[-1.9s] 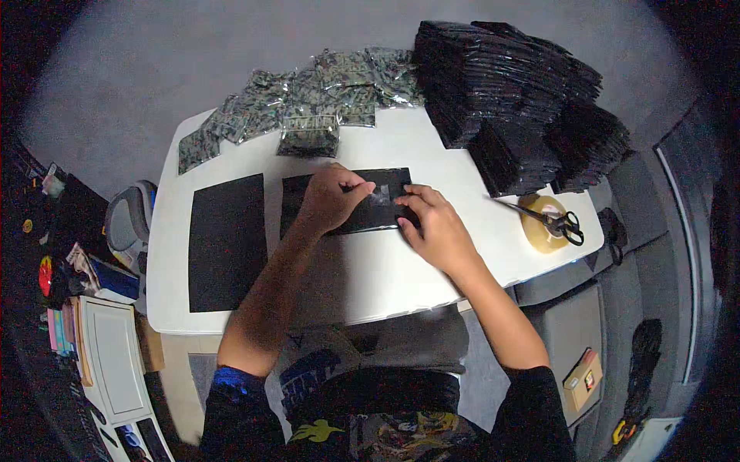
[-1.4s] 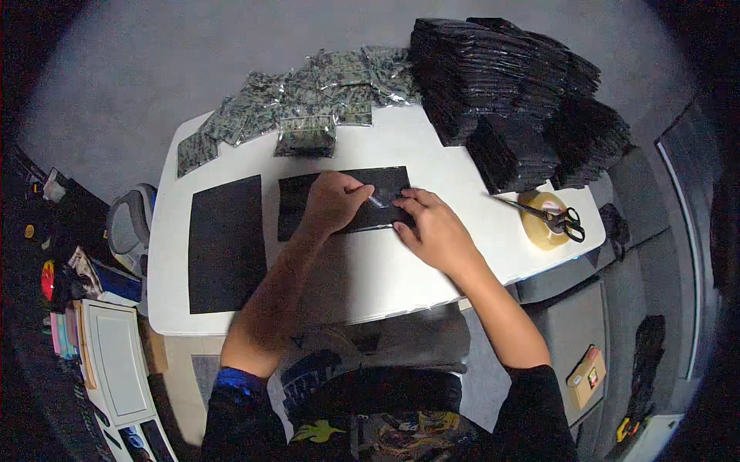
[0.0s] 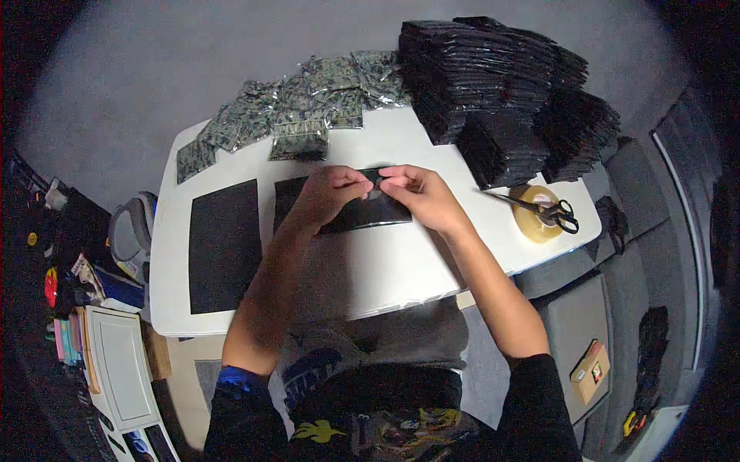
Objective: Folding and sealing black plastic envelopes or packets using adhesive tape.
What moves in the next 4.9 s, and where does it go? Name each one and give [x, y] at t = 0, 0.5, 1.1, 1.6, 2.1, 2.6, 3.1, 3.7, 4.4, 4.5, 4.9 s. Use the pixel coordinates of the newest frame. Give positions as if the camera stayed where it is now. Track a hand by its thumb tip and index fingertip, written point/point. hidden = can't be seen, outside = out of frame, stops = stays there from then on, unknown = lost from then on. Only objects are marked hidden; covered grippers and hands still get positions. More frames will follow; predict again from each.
strip of clear tape: [376, 188] [372, 192] [374, 187] [374, 183] [376, 193] [373, 198] hidden hidden [366, 200] [366, 200] hidden
left hand: [369, 188]/[367, 190] [354, 176]/[360, 192] [366, 188]/[359, 185] [353, 182]/[351, 183] [360, 190]/[356, 192] [362, 194]/[358, 194] [363, 194]/[356, 193] [365, 207]/[361, 189] [337, 217]/[327, 200] [331, 211]/[328, 198] [319, 219]/[320, 206]
right hand: [386, 187]/[384, 178] [383, 194]/[385, 194] [383, 190]/[384, 190] [398, 187]/[403, 180] [395, 196]/[398, 188] [379, 218]/[383, 184] [363, 231]/[381, 188] [362, 232]/[381, 189] [390, 212]/[387, 188] [392, 199]/[384, 180] [381, 233]/[379, 221]

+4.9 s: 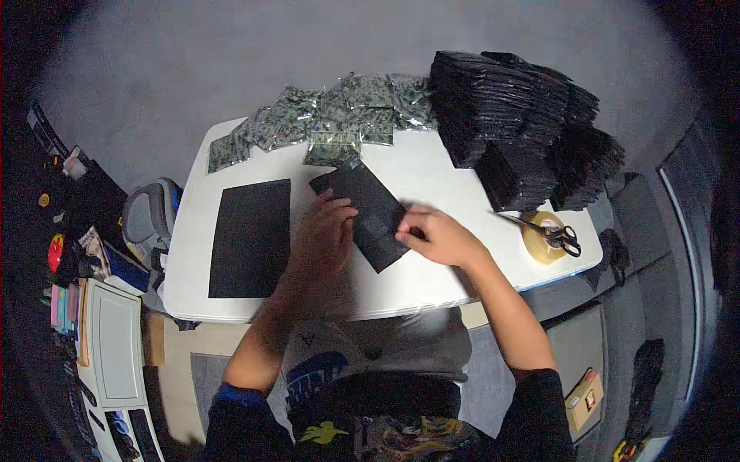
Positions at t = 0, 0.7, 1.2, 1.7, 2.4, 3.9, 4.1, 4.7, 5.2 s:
black plastic envelope: [362, 215] [365, 218] [362, 221] [369, 224] [389, 170] [381, 138] [373, 229] [373, 244] [368, 234]
left hand: [346, 223]/[349, 210] [385, 262]/[365, 218] [377, 257]/[360, 216] [340, 199]/[325, 190] [336, 149]/[334, 141] [343, 163]/[342, 178] [342, 257]/[348, 237] [344, 285]/[355, 272] [335, 258]/[338, 246]
right hand: [403, 241]/[400, 230] [377, 263]/[374, 219] [379, 256]/[385, 218] [383, 196]/[389, 198] [421, 155]/[428, 175] [420, 162]/[418, 176] [420, 249]/[418, 240] [420, 264]/[405, 251] [410, 269]/[398, 246]

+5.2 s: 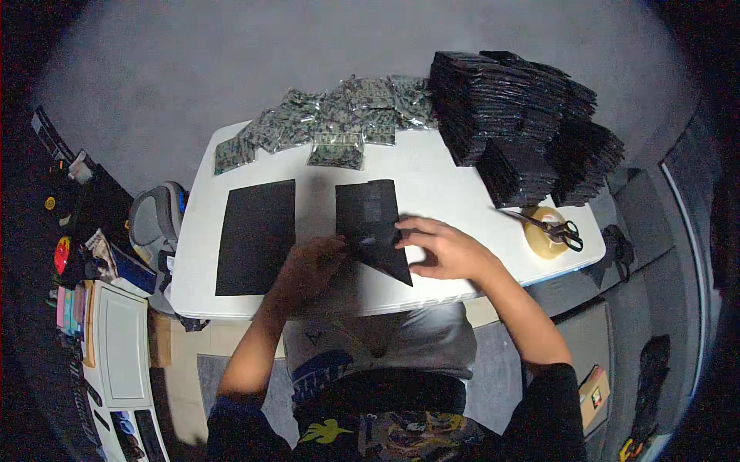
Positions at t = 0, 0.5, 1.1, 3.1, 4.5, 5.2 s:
black plastic envelope: [371, 231] [370, 211] [368, 211] [368, 210] [367, 213] [362, 212]
left hand: [339, 255]/[342, 244] [341, 220]/[334, 225] [339, 206]/[329, 213] [363, 227]/[358, 199] [369, 213]/[353, 186] [410, 314]/[406, 302]
right hand: [413, 265]/[401, 243] [399, 220]/[414, 230] [396, 202]/[401, 213] [393, 201]/[404, 200] [370, 219]/[379, 183] [365, 220]/[382, 179]

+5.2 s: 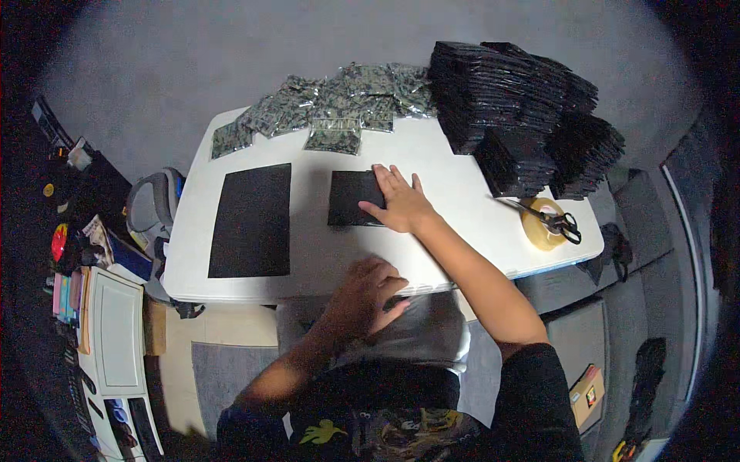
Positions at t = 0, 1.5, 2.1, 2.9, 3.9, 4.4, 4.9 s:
black plastic envelope: [358, 199] [358, 222] stops
left hand: [404, 302]/[400, 289] [339, 202]/[355, 199] [341, 203]/[355, 200] [344, 202]/[354, 204] [344, 203]/[353, 204] [355, 203]/[343, 206] [365, 227]/[355, 201]
right hand: [361, 206]/[379, 166] [362, 233]/[387, 185] [362, 233]/[386, 186] [361, 233]/[376, 184] [362, 235]/[374, 193] [361, 234]/[373, 192] [372, 238]/[376, 199]

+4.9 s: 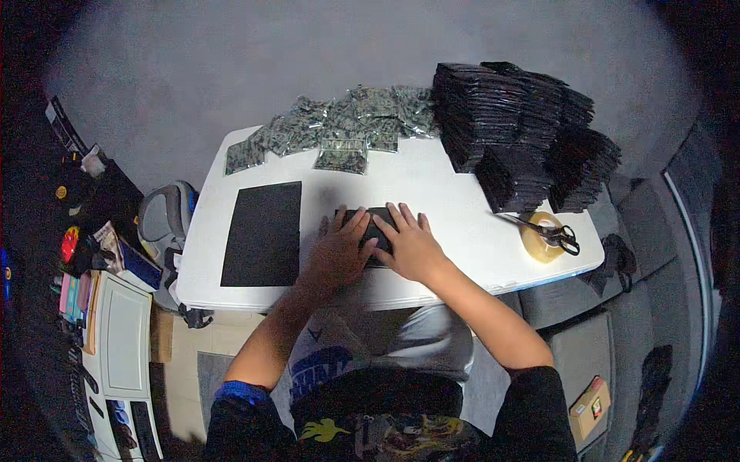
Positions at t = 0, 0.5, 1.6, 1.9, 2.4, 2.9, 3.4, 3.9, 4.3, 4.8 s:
black plastic envelope: [365, 238] [365, 238] [367, 239] [365, 244] [366, 224] stops
left hand: [371, 241]/[362, 216] [385, 244]/[369, 210] [361, 235]/[354, 209] [351, 228]/[356, 213] [348, 264]/[351, 247] [384, 231]/[363, 198] [378, 226]/[359, 198] [349, 231]/[341, 204] [360, 219]/[351, 193] [356, 217]/[343, 191]
right hand: [378, 251]/[381, 214] [377, 245]/[380, 211] [379, 246]/[382, 209] [382, 236]/[373, 218] [397, 260]/[398, 247] [370, 234]/[373, 200] [369, 237]/[380, 203] [382, 246]/[394, 213] [367, 225]/[369, 197] [370, 234]/[379, 200]

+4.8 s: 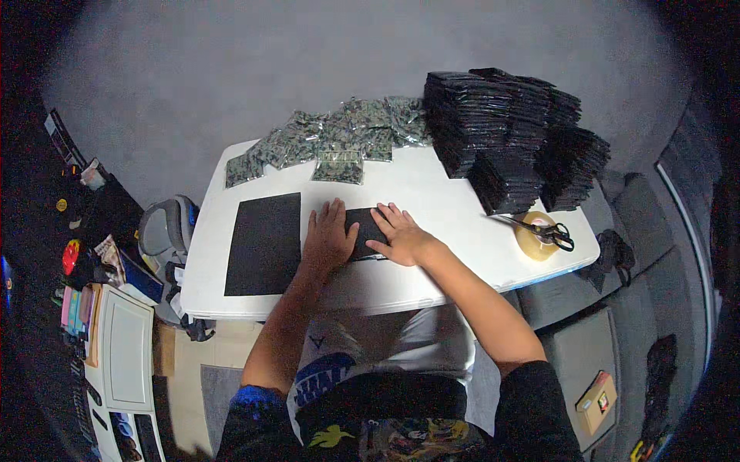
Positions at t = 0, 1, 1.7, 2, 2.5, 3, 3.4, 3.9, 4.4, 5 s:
black plastic envelope: [362, 233] [368, 235] [368, 235] [368, 235] [368, 235] [368, 235] [371, 235] [366, 220] [387, 211] [478, 170]
left hand: [354, 227]/[340, 202] [424, 313]/[423, 299] [398, 296]/[395, 293] [420, 307]/[417, 304] [420, 308]/[420, 296] [371, 269]/[371, 248] [358, 257]/[354, 242] [322, 198]/[322, 195] [351, 174]/[355, 198] [462, 154]/[462, 168]
right hand: [368, 243]/[376, 210] [398, 227]/[399, 205] [398, 228]/[400, 206] [395, 228]/[397, 205] [396, 229]/[398, 205] [395, 227]/[397, 205] [379, 220]/[391, 206] [382, 194]/[387, 180] [416, 184]/[417, 199] [504, 154]/[508, 153]

